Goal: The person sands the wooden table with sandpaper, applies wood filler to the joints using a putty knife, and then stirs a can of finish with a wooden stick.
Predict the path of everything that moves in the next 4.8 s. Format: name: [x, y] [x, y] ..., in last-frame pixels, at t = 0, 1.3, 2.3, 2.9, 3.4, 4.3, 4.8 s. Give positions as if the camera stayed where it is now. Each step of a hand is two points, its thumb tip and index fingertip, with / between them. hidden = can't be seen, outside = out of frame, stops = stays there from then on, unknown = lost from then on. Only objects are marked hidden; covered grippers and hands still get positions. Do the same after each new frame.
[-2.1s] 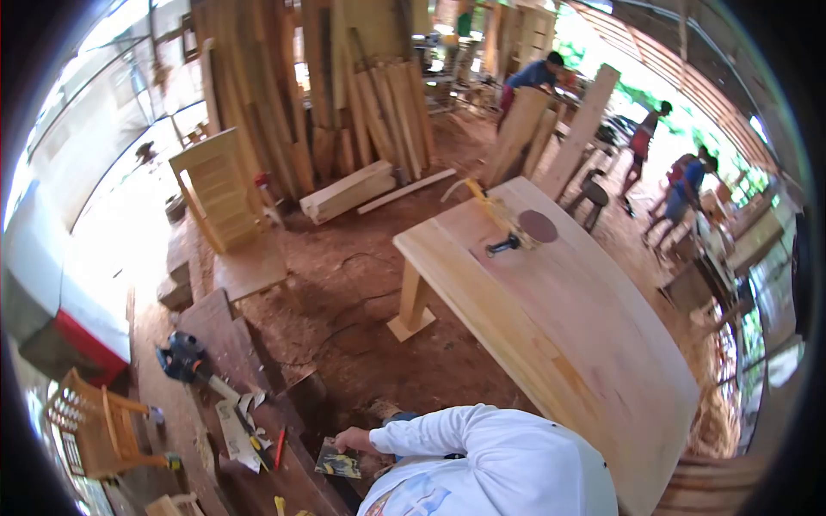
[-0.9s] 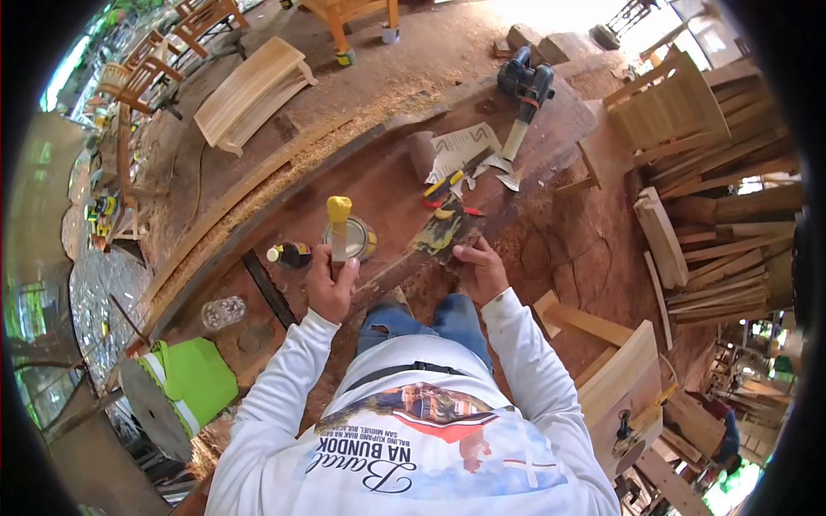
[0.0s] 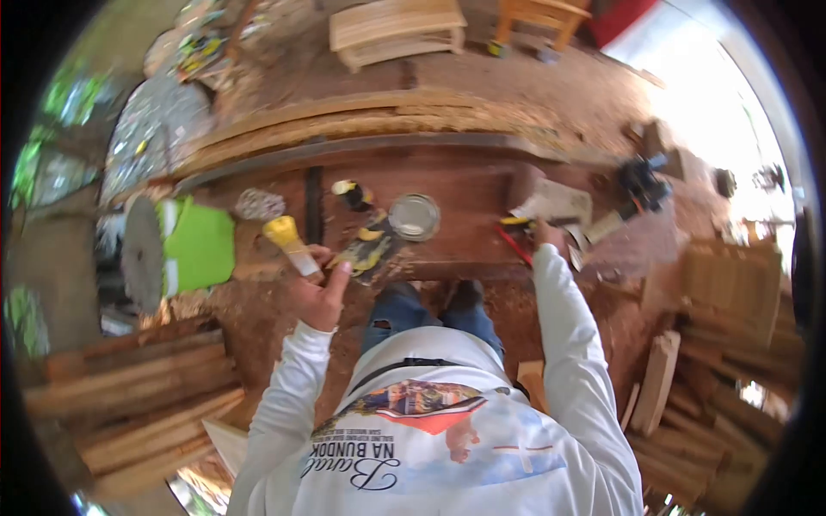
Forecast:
wide metal putty scraper with yellow smears: [368, 249] [305, 184] [332, 191] [333, 199] [370, 177] [419, 181] [426, 179]
wooden stick with yellow filler tip: [294, 250] [269, 204] [305, 207] [304, 209] [345, 179] [438, 180] [435, 183]
flat steel tool with yellow and black handle: [523, 222] [446, 282] [451, 283] [438, 285] [454, 268] [439, 269] [442, 272]
left hand: [343, 265]/[326, 253] [283, 200]/[256, 179] [308, 207]/[290, 179] [309, 210]/[290, 187] [345, 182]/[337, 163] [420, 180]/[422, 169] [418, 179]/[419, 167]
right hand: [532, 215]/[540, 231] [446, 292]/[453, 278] [441, 277]/[449, 277] [433, 280]/[436, 288] [448, 272]/[456, 267] [437, 264]/[444, 266] [437, 260]/[438, 269]

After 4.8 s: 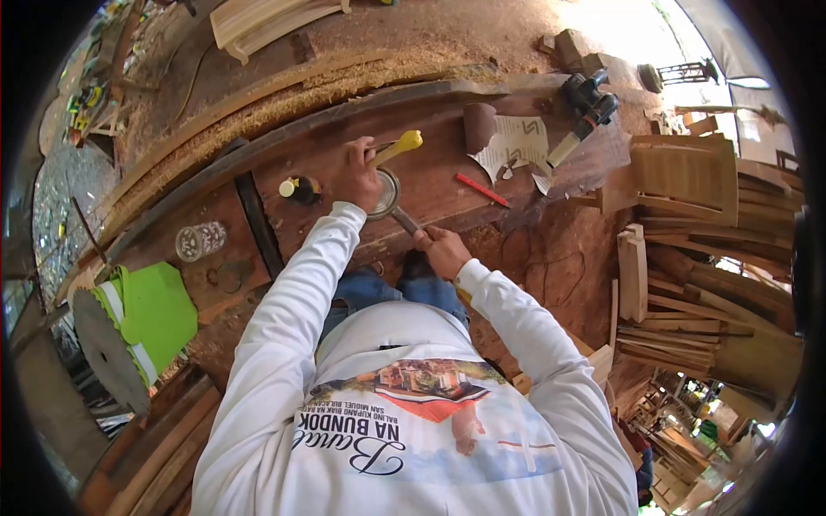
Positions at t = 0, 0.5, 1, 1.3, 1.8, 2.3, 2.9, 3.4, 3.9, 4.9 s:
wide metal putty scraper with yellow smears: [381, 150] [386, 141] [344, 148] [322, 167] [311, 186] [382, 185] [392, 185] [406, 178] [443, 180] [397, 184]
wooden stick with yellow filler tip: [392, 151] [374, 133] [292, 153] [267, 181] [239, 197] [281, 177] [330, 190] [348, 193] [328, 189] [304, 175]
flat steel tool with yellow and black handle: [427, 243] [448, 226] [449, 206] [449, 195] stops
round metal can lid: [382, 191] [382, 191] [382, 191] [368, 191] [430, 156] [418, 157] stops
left hand: [372, 151]/[370, 139] [364, 143]/[361, 127] [310, 157]/[294, 144] [287, 181]/[274, 169] [274, 200]/[258, 186] [323, 203]/[310, 192] [347, 221]/[337, 214] [356, 224]/[343, 208] [350, 225]/[334, 208] [315, 216]/[323, 210]
right hand: [416, 231]/[418, 239] [440, 218]/[441, 223] [396, 188]/[407, 153] [368, 216]/[371, 171] [407, 172]/[440, 139] [404, 195]/[401, 174] [405, 222]/[388, 201] [415, 211]/[402, 190] [454, 193]/[444, 181] [410, 202]/[403, 183]

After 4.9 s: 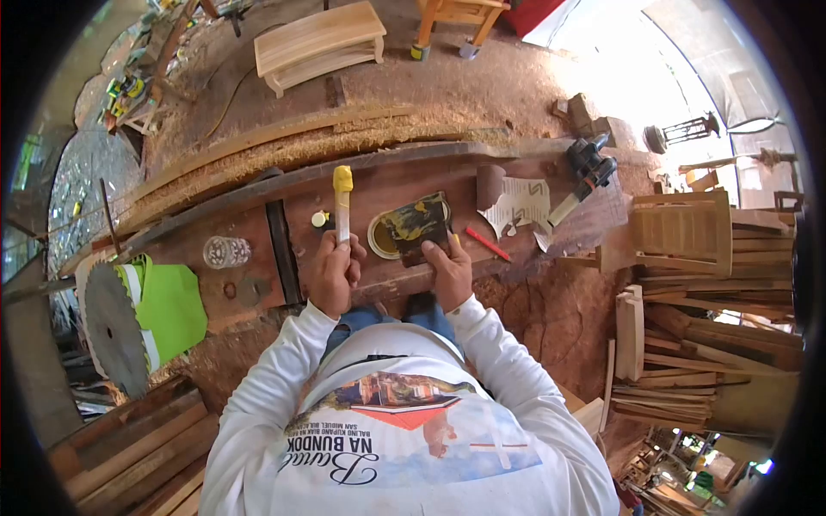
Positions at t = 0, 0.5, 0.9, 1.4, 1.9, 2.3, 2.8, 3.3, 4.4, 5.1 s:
wide metal putty scraper with yellow smears: [417, 227] [408, 219] [410, 206] [422, 211] [446, 225] [420, 233] [446, 243] [421, 256] [389, 250] [393, 255]
wooden stick with yellow filler tip: [342, 208] [369, 190] [377, 193] [370, 201] [352, 198] [366, 200] [365, 204] [350, 213] [319, 202] [343, 208]
flat steel tool with yellow and black handle: [453, 240] [453, 240] [453, 240] [453, 240] [453, 240] [453, 240] hidden hidden [481, 231] [430, 289]
left hand: [346, 244]/[353, 240] [359, 230]/[371, 237] [358, 235]/[362, 232] [360, 238]/[345, 227] [353, 235]/[348, 227] [364, 228]/[358, 222] [363, 232]/[356, 224] [383, 255]/[360, 233] [361, 243]/[337, 223] [372, 250]/[354, 231]
right hand: [426, 243]/[422, 227] [425, 229]/[420, 214] [427, 216]/[418, 197] [441, 226]/[434, 201] [451, 245]/[450, 222] [416, 272]/[405, 245] [453, 266]/[442, 245] [440, 253]/[439, 236] [475, 250]/[486, 235] [437, 319]/[436, 290]

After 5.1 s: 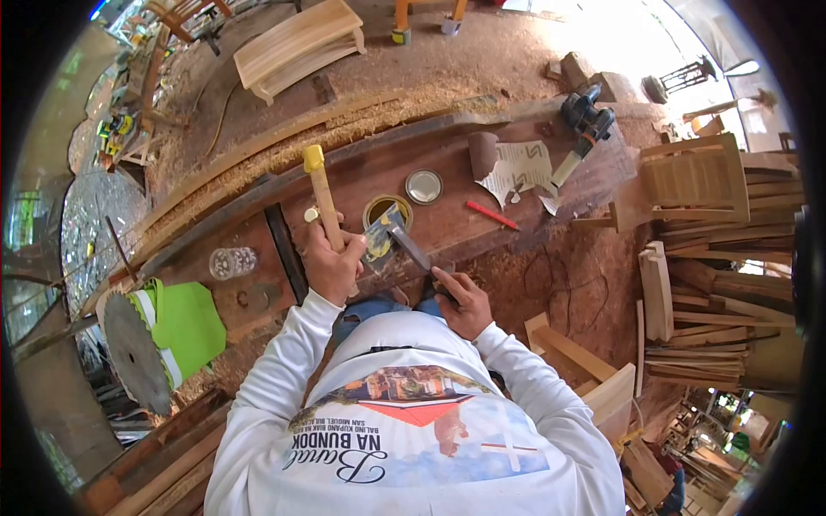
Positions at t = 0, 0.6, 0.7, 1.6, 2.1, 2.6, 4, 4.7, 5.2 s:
wide metal putty scraper with yellow smears: [383, 239] [377, 254] [367, 254] [357, 246] [354, 251] [344, 261] hidden [490, 264] [583, 344]
wooden stick with yellow filler tip: [325, 200] [323, 213] [313, 216] [306, 215] [297, 217] [282, 233] hidden [449, 204] [635, 280]
flat steel tool with yellow and black handle: [430, 268] [429, 266] [425, 268] [437, 277] [459, 211] hidden [453, 205] hidden hidden
round metal can lid: [423, 187] [423, 187] [423, 187] [423, 187] [423, 187] [421, 187] [382, 217] stops
left hand: [361, 237]/[341, 221] [355, 250]/[335, 232] [345, 252]/[324, 234] [334, 251]/[316, 233] [328, 252]/[310, 235] [317, 267]/[296, 249] unknown
right hand: [442, 299]/[436, 268] [436, 287]/[434, 257] [433, 288]/[429, 262] [445, 268]/[432, 266] [455, 225]/[464, 211] [425, 207]/[418, 174] [367, 183]/[364, 165] [510, 284]/[504, 261] [590, 350]/[590, 341]

